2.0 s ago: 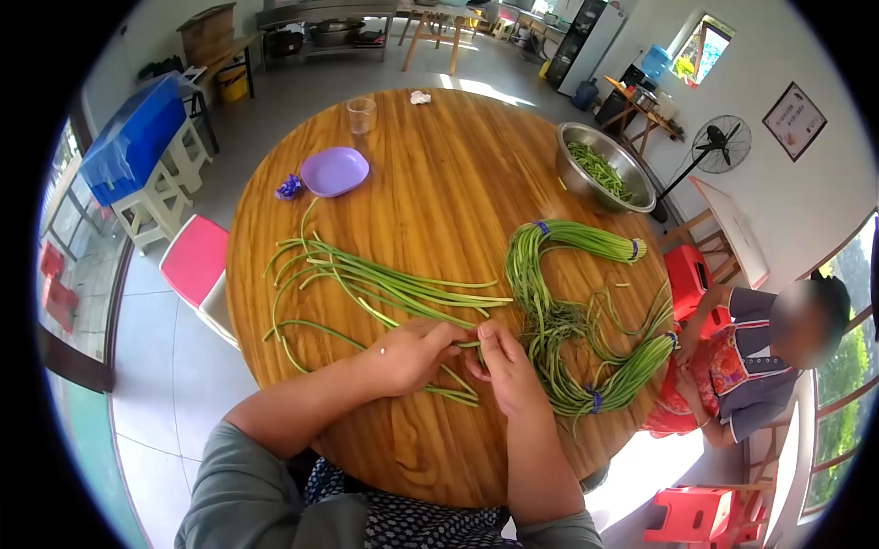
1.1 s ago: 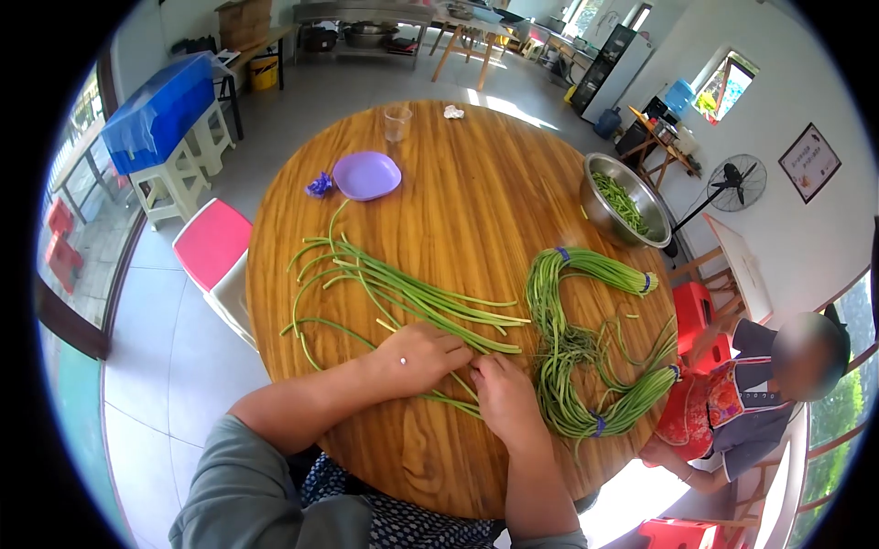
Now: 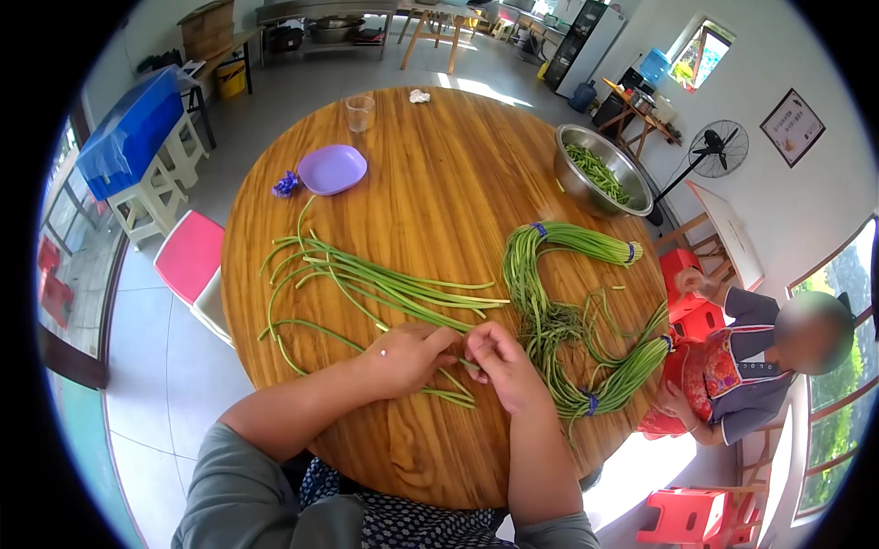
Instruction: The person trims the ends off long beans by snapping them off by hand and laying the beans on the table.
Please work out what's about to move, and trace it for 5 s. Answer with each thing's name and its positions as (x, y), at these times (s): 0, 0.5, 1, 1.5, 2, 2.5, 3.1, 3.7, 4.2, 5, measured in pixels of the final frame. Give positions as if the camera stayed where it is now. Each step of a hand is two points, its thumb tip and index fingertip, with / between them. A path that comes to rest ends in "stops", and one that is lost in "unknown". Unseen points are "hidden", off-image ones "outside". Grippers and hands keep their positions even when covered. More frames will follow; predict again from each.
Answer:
long green bean: (437, 353) (441, 343) (469, 349) (452, 339) (451, 341) (469, 335) hidden hidden hidden hidden
handful of snapped bean pieces: hidden hidden hidden hidden hidden (475, 353) (562, 364) (627, 182) hidden hidden
left hand: (450, 358)/(452, 346) (425, 351)/(433, 341) (465, 356)/(480, 347) (435, 344)/(437, 329) (436, 358)/(446, 348) (456, 341)/(463, 295) (439, 324)/(439, 283) (449, 340)/(454, 320) (428, 339)/(428, 329) (443, 351)/(456, 339)
right hand: (476, 338)/(471, 339) (466, 356)/(469, 351) (509, 320)/(505, 317) (479, 339)/(481, 339) (456, 342)/(459, 343) (485, 325)/(473, 324) (596, 344)/(575, 341) (653, 186)/(637, 191) (477, 346)/(480, 337) (482, 357)/(484, 351)

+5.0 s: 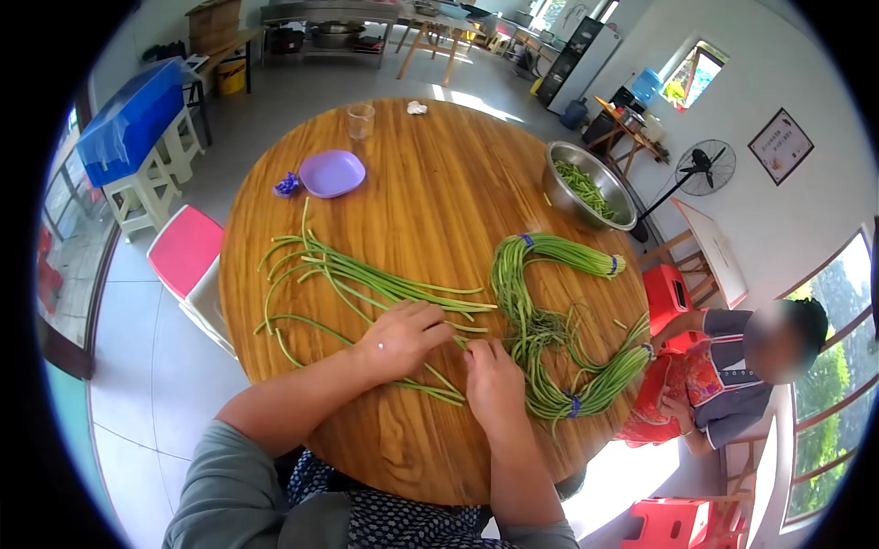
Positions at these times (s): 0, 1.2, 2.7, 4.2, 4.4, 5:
long green bean: (371, 291) (367, 298) (369, 307) (376, 327) (377, 323) (385, 335)
left hand: (435, 349)/(447, 338) (429, 362)/(435, 352) (435, 358)/(448, 349) (426, 350)/(439, 348) (433, 345)/(437, 336) (406, 360)/(424, 353)
right hand: (471, 357)/(473, 351) (456, 359)/(452, 351) (457, 341)/(454, 334) (510, 322)/(509, 318) (494, 333)/(488, 332) (441, 374)/(436, 363)

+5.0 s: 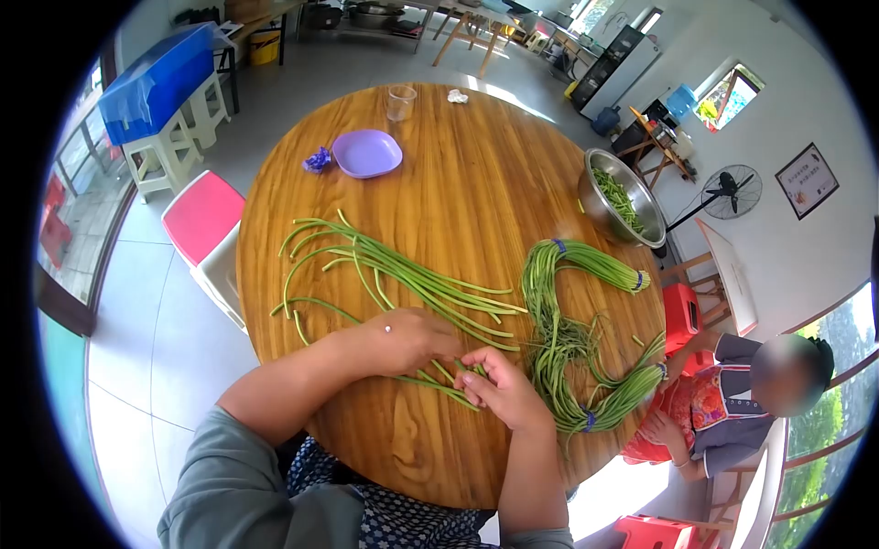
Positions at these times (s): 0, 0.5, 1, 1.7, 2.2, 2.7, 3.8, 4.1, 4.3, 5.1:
long green bean: (409, 329) (430, 336) (431, 344) (454, 339) (459, 342) (458, 348) (467, 332) (470, 388) (485, 330) hidden
handful of snapped bean pieces: hidden hidden hidden (514, 357) (485, 362) (521, 358) hidden hidden (514, 353) (564, 370)
left hand: (431, 360)/(452, 355) (464, 360)/(466, 352) (436, 366)/(459, 361) (452, 351)/(457, 341) (440, 365)/(459, 357) (462, 358)/(472, 352) (449, 350)/(459, 342) (464, 386)/(474, 387) (461, 334)/(458, 327) (466, 349)/(474, 329)
right hand: (464, 376)/(461, 365) (499, 348)/(497, 345) (465, 379)/(466, 370) (499, 354)/(498, 351) (470, 356)/(477, 344) (531, 337)/(531, 331) (476, 338)/(484, 330) (545, 330)/(547, 329) (503, 347)/(506, 333) (586, 348)/(576, 342)

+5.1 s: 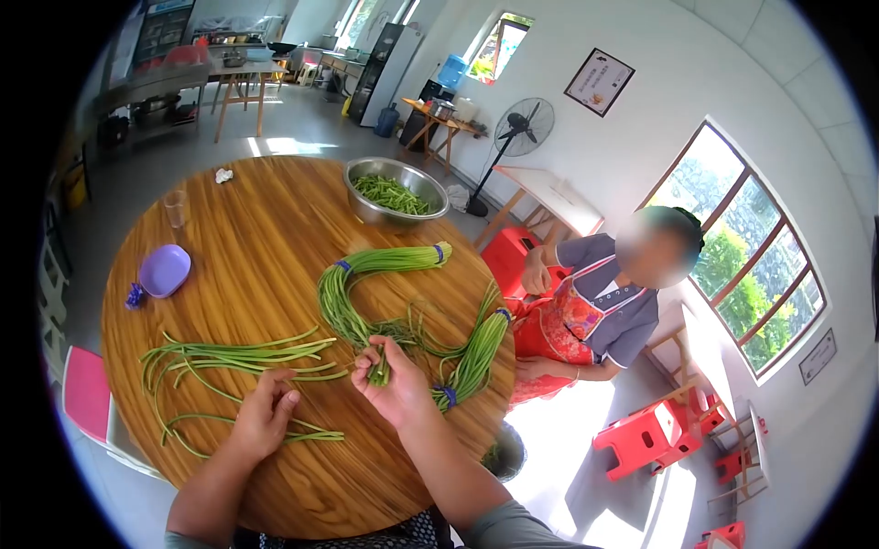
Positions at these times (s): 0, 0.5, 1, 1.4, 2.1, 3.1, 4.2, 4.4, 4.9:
long green bean: (244, 425) (244, 425) (244, 425) (244, 425) (250, 419) (255, 420) (260, 417) (262, 422) (267, 416)
handful of snapped bean pieces: (379, 369) (419, 327) hidden hidden hidden hidden hidden hidden hidden
left hand: (293, 395)/(290, 375) (303, 410)/(300, 392) (288, 397)/(288, 385) (261, 368)/(258, 356) (296, 421)/(297, 404) (301, 402)/(303, 396) (304, 393)/(306, 379) (304, 405)/(301, 375) (291, 417)/(295, 407)
right hand: (386, 341)/(374, 341) (446, 295)/(420, 296) (372, 292)/(365, 285) (307, 425)/(307, 413) (321, 406)/(316, 399) (313, 405)/(311, 400) (340, 362)/(336, 359) (331, 373)/(328, 365) (328, 383)/(324, 381)

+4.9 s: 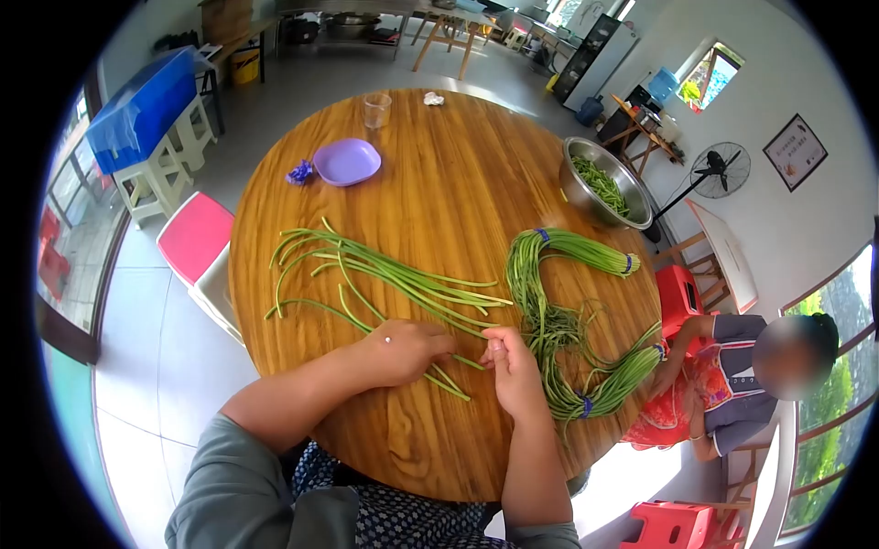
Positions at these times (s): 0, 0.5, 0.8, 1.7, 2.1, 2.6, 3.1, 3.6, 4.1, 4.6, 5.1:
long green bean: (398, 343) (398, 344) (402, 333) (407, 340) (405, 334) (419, 342) (429, 345) (431, 345) (452, 331) (454, 337) (452, 359)
handful of snapped bean pieces: hidden hidden hidden (490, 357) (489, 354) (489, 351) (493, 352) (492, 346) (491, 341) (511, 343) (514, 345)
left hand: (434, 360)/(443, 352) (443, 351)/(450, 342) (454, 341)/(460, 332) (451, 349)/(474, 316) (433, 353)/(441, 345) (448, 361)/(458, 351) (459, 360)/(460, 351) (438, 362)/(448, 356) (449, 338)/(455, 331) (455, 353)/(461, 342) (444, 357)/(451, 353)
right hand: (489, 344)/(485, 339) (463, 354)/(462, 350) (474, 341)/(477, 343) (500, 333)/(491, 332) (478, 351)/(480, 348) (472, 344)/(479, 341) (478, 349)/(478, 349) (459, 367)/(465, 362) (470, 332)/(471, 332) (497, 336)/(496, 326) (496, 344)/(499, 340)

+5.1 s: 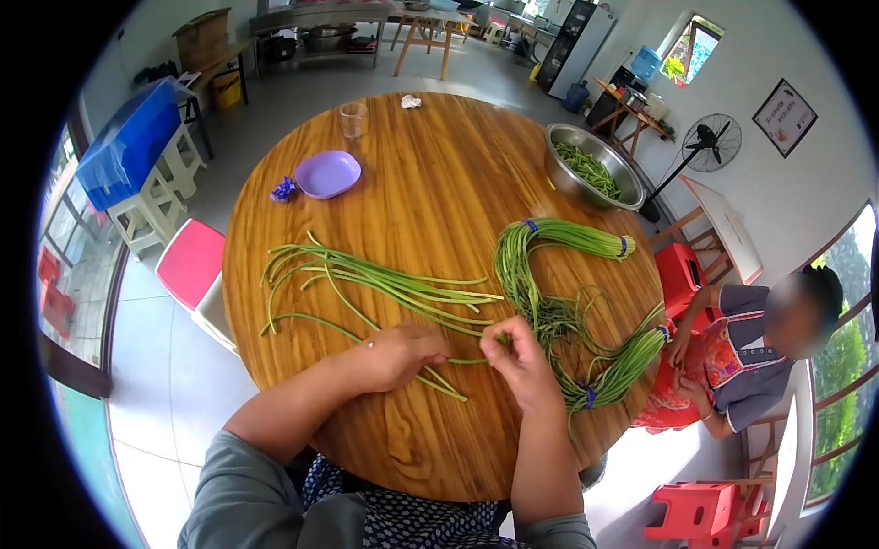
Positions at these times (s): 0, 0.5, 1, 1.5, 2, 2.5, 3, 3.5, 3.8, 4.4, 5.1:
long green bean: (446, 360) (446, 345) (450, 325) (461, 335) (455, 351) hidden hidden hidden hidden hidden hidden
long green bean: (364, 343) (364, 343) (364, 343) (364, 343) (364, 343) (364, 343) (364, 343) (364, 343) (357, 337) (362, 329) (380, 351)
handful of snapped bean pieces: (504, 340) (507, 339) (509, 337) (512, 336) (469, 360) (584, 367) (632, 183) hidden hidden hidden hidden
left hand: (435, 358)/(441, 355) (430, 353)/(439, 344) (441, 332)/(444, 326) (447, 344)/(443, 323) (449, 345)/(446, 321) (445, 349)/(449, 328) (443, 357)/(448, 340) (422, 310)/(422, 298) (432, 328)/(434, 317) (434, 357)/(433, 352) (447, 366)/(447, 354)
right hand: (485, 341)/(489, 337) (451, 360)/(460, 353) (458, 329)/(469, 321) (495, 328)/(501, 322) (473, 334)/(467, 339) (607, 344)/(592, 345) (665, 187)/(650, 196) (456, 358)/(460, 347) (437, 384)/(444, 379) (461, 363)/(464, 354) (460, 359)/(461, 360)

